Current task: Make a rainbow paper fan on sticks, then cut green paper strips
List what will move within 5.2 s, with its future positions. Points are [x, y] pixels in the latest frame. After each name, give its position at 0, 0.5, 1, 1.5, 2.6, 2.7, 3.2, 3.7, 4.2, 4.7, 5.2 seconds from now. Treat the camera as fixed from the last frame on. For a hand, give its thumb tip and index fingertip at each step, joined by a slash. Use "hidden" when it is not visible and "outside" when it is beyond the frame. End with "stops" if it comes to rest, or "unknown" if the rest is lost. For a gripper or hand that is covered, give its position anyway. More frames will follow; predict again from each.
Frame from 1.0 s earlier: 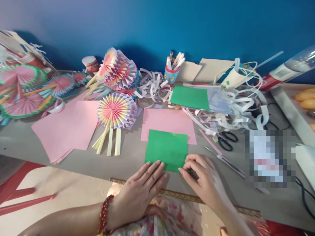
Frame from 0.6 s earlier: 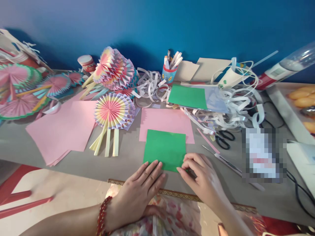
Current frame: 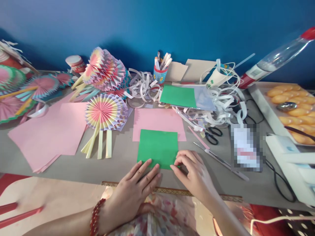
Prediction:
green paper sheet: [157, 149] [158, 149] [155, 150] [147, 146] [150, 145] [151, 145] [161, 131] [158, 141] [156, 143] [157, 148] [158, 146]
left hand: [157, 211]/[161, 174] [157, 213]/[162, 175] [139, 206]/[144, 173] [133, 201]/[138, 173] [146, 190]/[158, 178] [145, 176]/[157, 167] [146, 149]/[153, 142] [149, 151]/[156, 140] [154, 155]/[159, 150] [142, 162]/[145, 161] [143, 152]/[142, 155]
right hand: [176, 164]/[178, 167] [173, 179]/[165, 168] [184, 182]/[175, 169] [167, 177]/[162, 161] unknown

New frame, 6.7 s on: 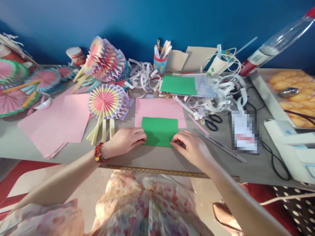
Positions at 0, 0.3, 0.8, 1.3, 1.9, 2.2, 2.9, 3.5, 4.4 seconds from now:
left hand: [146, 141]/[144, 142] [146, 141]/[145, 142] [145, 140]/[145, 142] [145, 140]/[145, 142] [142, 142]/[153, 143] [135, 145]/[146, 143] [151, 178]/[163, 147] [148, 186]/[164, 153] [146, 164]/[153, 157]
right hand: [172, 142]/[175, 145] [175, 142]/[177, 145] [175, 142]/[177, 144] [175, 142]/[176, 144] [173, 145]/[162, 144] [173, 145]/[163, 145] [176, 148]/[165, 145] [174, 152]/[168, 144] [169, 146]/[171, 151]

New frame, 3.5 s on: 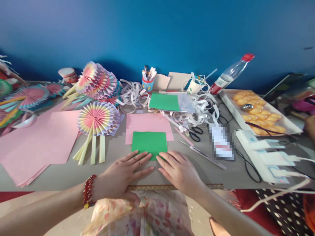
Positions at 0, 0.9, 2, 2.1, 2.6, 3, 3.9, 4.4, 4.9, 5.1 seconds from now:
left hand: [140, 206]/[155, 168] [136, 181]/[144, 173] [136, 158]/[139, 156] [136, 159]/[137, 158] [138, 154]/[136, 157] [137, 152]/[136, 154] [136, 152]/[136, 155] [136, 153]/[135, 157] stops
right hand: [164, 166]/[158, 157] [159, 160]/[161, 165] [165, 161]/[161, 161] [164, 162]/[160, 161] [159, 155]/[159, 158] [159, 153]/[161, 156] stops

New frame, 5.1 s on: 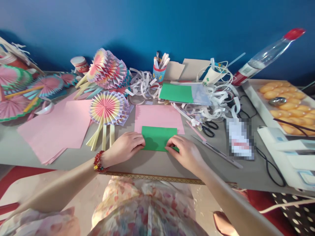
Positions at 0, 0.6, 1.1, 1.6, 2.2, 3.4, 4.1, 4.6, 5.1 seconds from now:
left hand: [145, 146]/[143, 149] [145, 145]/[143, 148] [145, 145]/[143, 149] [145, 144]/[146, 145] [145, 144]/[146, 144] [144, 144]/[146, 145] [152, 181]/[162, 152] [147, 180]/[154, 149] [147, 182]/[156, 150]
right hand: [168, 147]/[170, 149] [172, 147]/[172, 149] [174, 149]/[174, 150] [174, 151]/[173, 151] [174, 154]/[173, 152] [177, 152]/[165, 151] [173, 156]/[162, 154] [172, 156]/[161, 154] [198, 164]/[184, 155]

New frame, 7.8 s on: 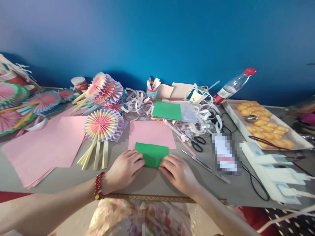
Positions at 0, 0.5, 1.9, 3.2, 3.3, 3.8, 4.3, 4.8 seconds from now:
left hand: [144, 164]/[144, 165] [142, 160]/[141, 161] [138, 157]/[137, 160] stops
right hand: [161, 166]/[162, 169] [161, 162]/[162, 166] [161, 160]/[163, 161] [161, 160]/[162, 161] [161, 160]/[162, 161] [163, 160]/[164, 163] [166, 161]/[165, 162] [167, 161]/[166, 163]

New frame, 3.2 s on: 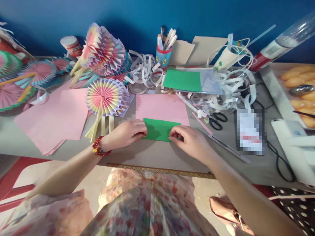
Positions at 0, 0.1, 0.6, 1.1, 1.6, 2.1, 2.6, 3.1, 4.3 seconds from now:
left hand: [146, 133]/[145, 138] [146, 133]/[145, 138] [146, 134]/[145, 138] [146, 133]/[146, 137] [147, 133]/[146, 137] [142, 135]/[159, 135] [145, 140]/[157, 139] [151, 158]/[158, 140] [143, 167]/[150, 140]
right hand: [172, 137]/[173, 139] [172, 137]/[173, 139] [174, 138]/[175, 140] [178, 138]/[177, 140] [178, 138]/[177, 140] [177, 139]/[162, 138] [170, 145]/[163, 141] [171, 149]/[162, 144] [188, 155]/[179, 142]

